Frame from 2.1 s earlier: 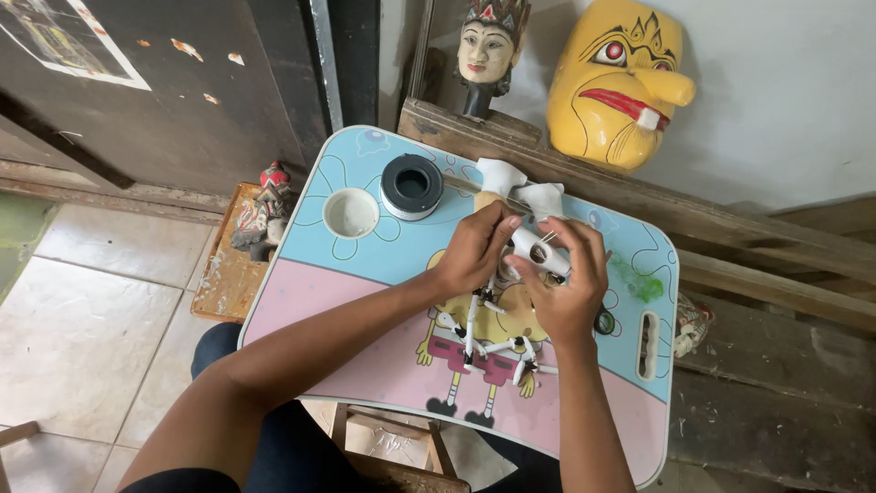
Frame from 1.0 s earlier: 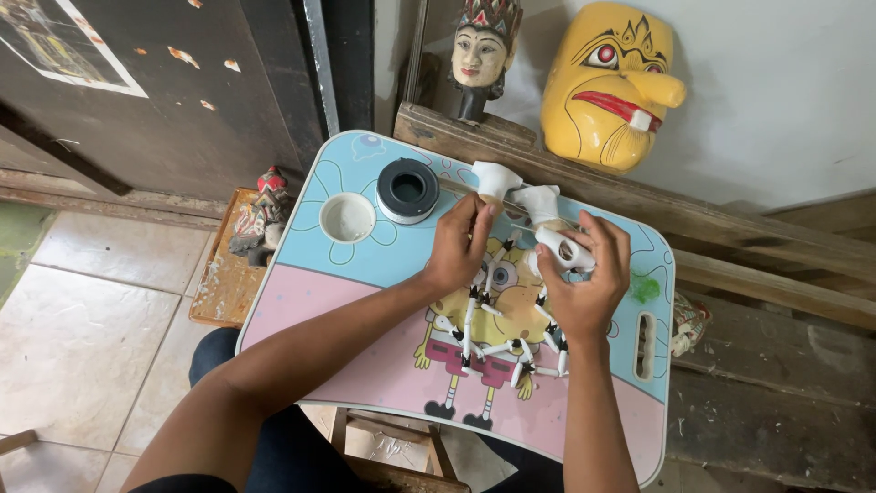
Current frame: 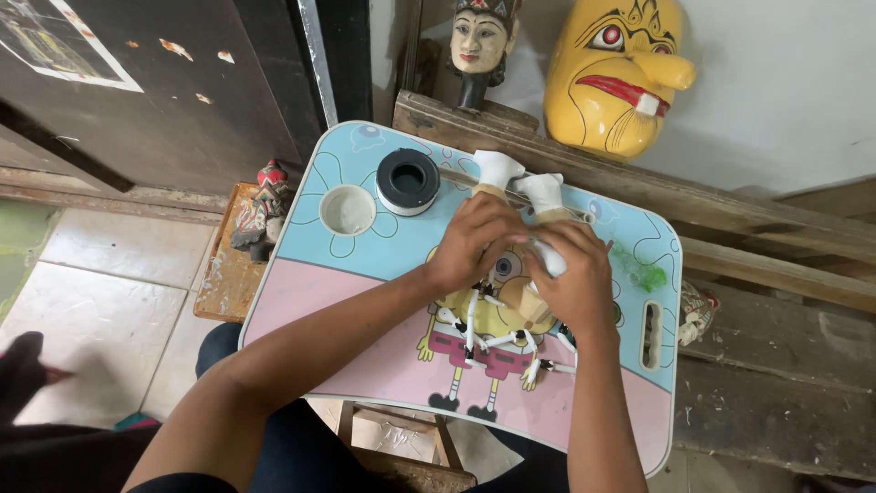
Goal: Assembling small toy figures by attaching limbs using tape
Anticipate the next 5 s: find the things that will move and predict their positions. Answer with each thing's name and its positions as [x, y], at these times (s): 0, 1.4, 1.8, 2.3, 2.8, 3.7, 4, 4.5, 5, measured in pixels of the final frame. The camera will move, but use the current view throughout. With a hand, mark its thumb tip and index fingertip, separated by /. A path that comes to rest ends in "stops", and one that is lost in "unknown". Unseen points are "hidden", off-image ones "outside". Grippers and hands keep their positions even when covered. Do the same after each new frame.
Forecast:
white and black jointed puppet arm: hidden hidden hidden hidden [492, 289] [509, 276] stops
left hand: [522, 235]/[529, 235] [523, 230]/[527, 229] [523, 230]/[529, 227] [527, 228]/[526, 219] [508, 248]/[513, 235] [523, 245]/[534, 221] [525, 250]/[533, 226] stops
right hand: [528, 251]/[526, 231] [528, 239]/[536, 219] [542, 230]/[539, 229] [543, 231]/[541, 231] [569, 224]/[564, 226] [556, 227]/[555, 232] stops

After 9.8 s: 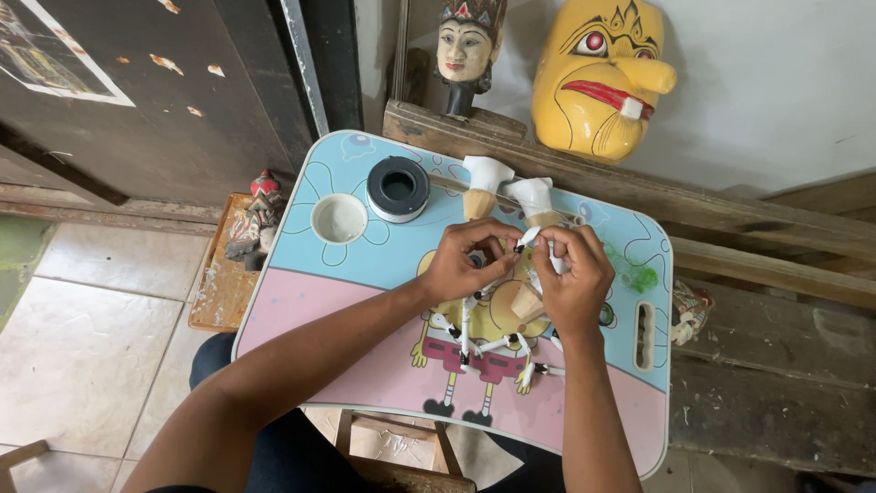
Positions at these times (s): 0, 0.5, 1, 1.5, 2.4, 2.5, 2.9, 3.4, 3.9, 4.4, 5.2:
white puppet torso with wooden base: [530, 297] [530, 297] [530, 297] [530, 297] [530, 297] [530, 297] [530, 297] [530, 297] [530, 297] [530, 297] [508, 304]
white and black jointed puppet arm: [506, 267] [510, 260] [511, 256] [513, 256] [514, 253] [515, 253] [514, 249] [516, 251] [517, 256] [518, 262] [501, 272]
left hand: [515, 254]/[524, 232] [514, 253]/[523, 231] [513, 250]/[523, 231] [514, 252]/[523, 231] [512, 253]/[523, 231] [513, 255]/[523, 231] [511, 251]/[520, 228] [513, 254]/[524, 232] [518, 259]/[529, 239] [517, 269]/[526, 251] [530, 269]/[536, 264]
right hand: [542, 238]/[541, 240] [542, 236]/[540, 237] [544, 232]/[541, 231] [543, 231]/[541, 230] [536, 234]/[545, 229] [535, 235]/[546, 229] [537, 233]/[545, 224] [537, 238]/[547, 216] [530, 239]/[529, 235] [599, 233]/[588, 238] [588, 251]/[586, 255]

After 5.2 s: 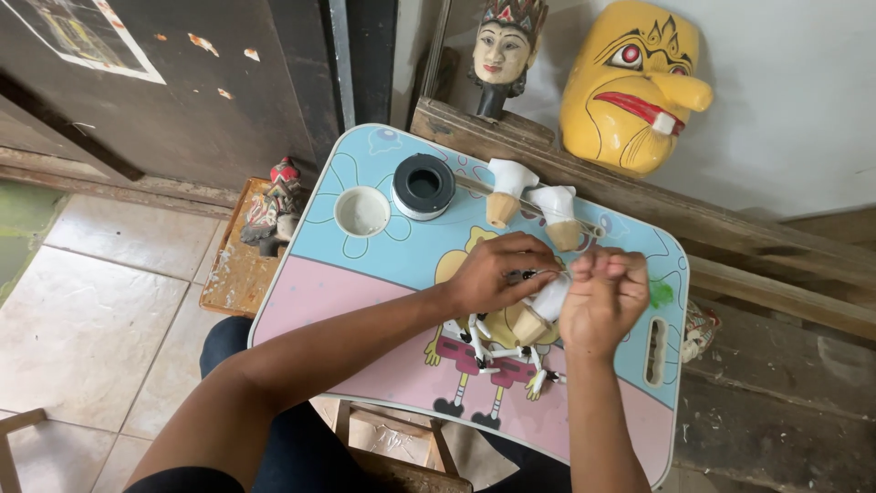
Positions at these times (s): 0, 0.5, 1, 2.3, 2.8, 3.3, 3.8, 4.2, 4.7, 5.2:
left hand: [556, 274]/[561, 270] [548, 262]/[554, 256] [544, 253]/[542, 250] [537, 254]/[539, 253] [540, 252]/[539, 251] [540, 252]/[539, 251] [545, 257]/[542, 254] [542, 248]/[540, 247] [537, 249]/[539, 246] [547, 265]/[546, 247]
right hand: [612, 261]/[610, 265] [617, 250]/[612, 254] [602, 253]/[592, 255] [576, 242]/[592, 237] [558, 244]/[568, 234] [554, 251]/[560, 241] [558, 259]/[558, 238] [550, 257]/[552, 224] [552, 252]/[563, 245] [552, 250]/[565, 244]

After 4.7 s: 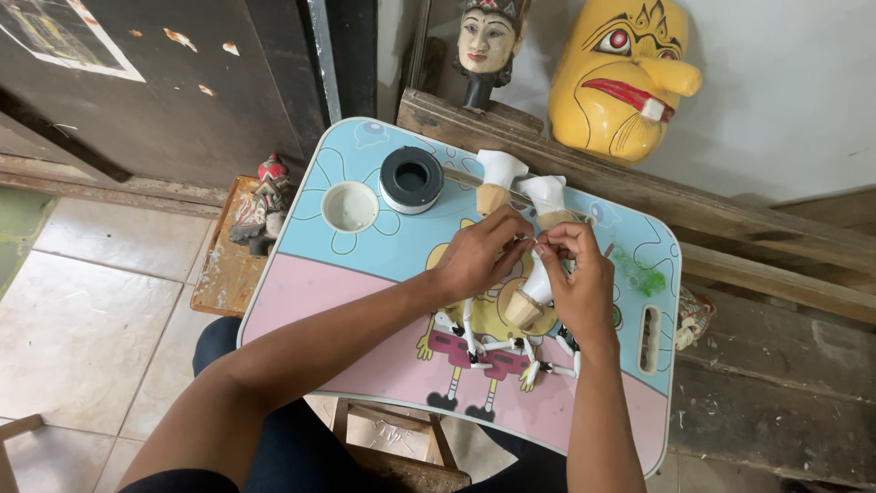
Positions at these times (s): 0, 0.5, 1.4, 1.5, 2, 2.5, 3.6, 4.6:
left hand: [527, 241]/[528, 238] [537, 257]/[536, 239] [518, 226]/[521, 225] [518, 224]/[521, 222] [505, 208]/[509, 211] [513, 215]/[525, 219] [506, 205]/[515, 209] [519, 218]/[525, 202]
right hand: [542, 244]/[553, 236] [542, 242]/[555, 235] [551, 247]/[542, 237] [553, 246]/[543, 238] [556, 250]/[553, 247] [551, 250]/[543, 246] [548, 255]/[541, 253] [558, 236]/[556, 236]

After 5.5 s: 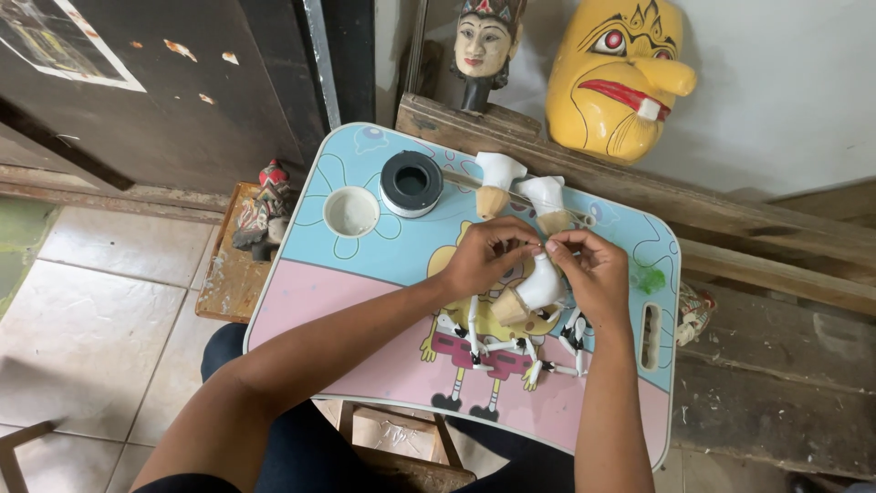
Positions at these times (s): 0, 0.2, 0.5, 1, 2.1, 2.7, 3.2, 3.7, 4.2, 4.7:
white puppet torso with wooden base: [531, 290] [531, 288] [530, 289] [529, 292] [538, 278] [533, 259] [531, 245] [542, 238] [540, 233] [539, 229]
white and black jointed puppet arm: hidden hidden hidden hidden [478, 317] [485, 300] [487, 288] [490, 279] [494, 275] [494, 273]
left hand: [537, 244]/[544, 240] [535, 240]/[543, 236] [526, 229]/[536, 226] [534, 234]/[544, 233] [538, 258]/[546, 244] [531, 238]/[535, 220] [524, 223]/[524, 206] [524, 224]/[531, 205] [532, 243]/[528, 209] [530, 233]/[528, 205]
right hand: [551, 243]/[552, 242] [546, 245]/[548, 240] [552, 242]/[554, 239] [539, 244]/[548, 218] [597, 225]/[594, 222] [572, 231]/[569, 234] [585, 233]/[578, 234] [594, 227]/[590, 230] [599, 227]/[594, 226] [580, 232]/[575, 232]

